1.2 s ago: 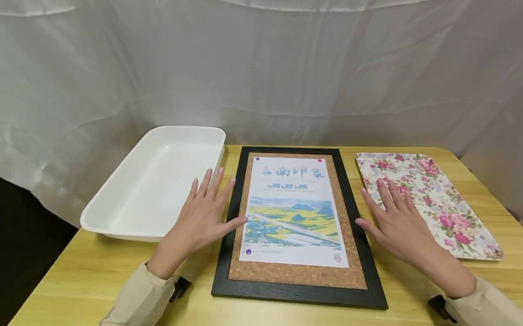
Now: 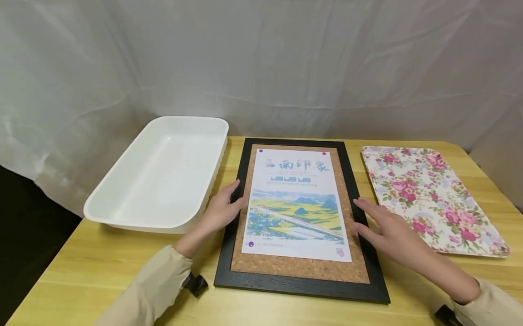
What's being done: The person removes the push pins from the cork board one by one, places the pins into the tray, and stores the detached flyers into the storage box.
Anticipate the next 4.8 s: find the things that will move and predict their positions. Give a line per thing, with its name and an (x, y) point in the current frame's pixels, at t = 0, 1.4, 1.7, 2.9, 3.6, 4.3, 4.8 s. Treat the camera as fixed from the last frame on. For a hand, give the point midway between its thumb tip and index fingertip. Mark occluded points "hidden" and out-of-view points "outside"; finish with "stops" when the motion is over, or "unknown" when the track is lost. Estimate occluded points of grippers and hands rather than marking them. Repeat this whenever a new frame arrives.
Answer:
right hand: (354, 212) (343, 253) (341, 253) stops

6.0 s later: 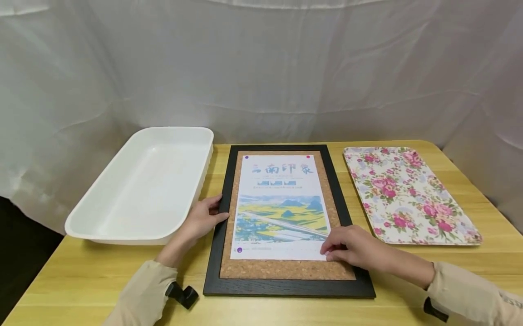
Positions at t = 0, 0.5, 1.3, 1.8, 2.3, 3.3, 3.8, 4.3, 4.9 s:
light pink push pin: (324, 253) (324, 251) (323, 251) (325, 231) (334, 204) (340, 177) (347, 169) (352, 158) (362, 153)
right hand: (324, 256) (324, 252) (321, 253) (326, 231) (333, 205) (342, 178) (349, 171) (353, 159) (363, 152)

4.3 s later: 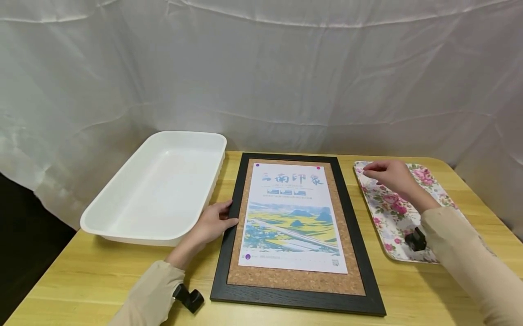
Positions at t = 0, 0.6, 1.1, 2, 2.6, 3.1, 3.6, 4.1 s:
light pink push pin: (363, 170) (372, 166) (374, 170) (376, 177) hidden hidden hidden hidden
right hand: (364, 171) (374, 165) (375, 168) (376, 177) (378, 173) unknown

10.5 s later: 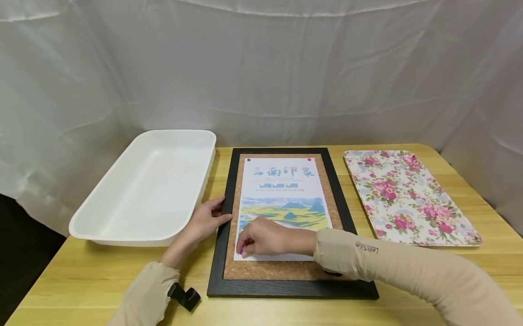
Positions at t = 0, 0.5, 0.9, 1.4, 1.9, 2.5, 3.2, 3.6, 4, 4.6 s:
purple push pin: (242, 252) (241, 252) (240, 253) (238, 251) (244, 227) (259, 205) (282, 181) (296, 173) (315, 159) (343, 149)
right hand: (241, 255) (241, 255) (242, 257) (240, 253) (245, 231) (259, 208) (282, 183) (298, 175) (316, 160) (344, 148)

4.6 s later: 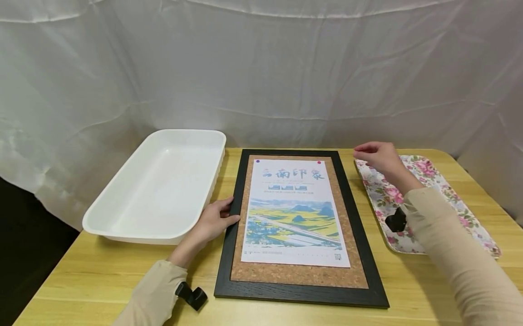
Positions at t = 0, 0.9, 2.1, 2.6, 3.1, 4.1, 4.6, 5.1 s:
purple push pin: (355, 152) (381, 158) (381, 170) (383, 170) hidden hidden hidden hidden
right hand: (355, 152) (382, 157) (384, 169) (385, 169) (388, 156) (337, 157) (328, 159) (322, 160)

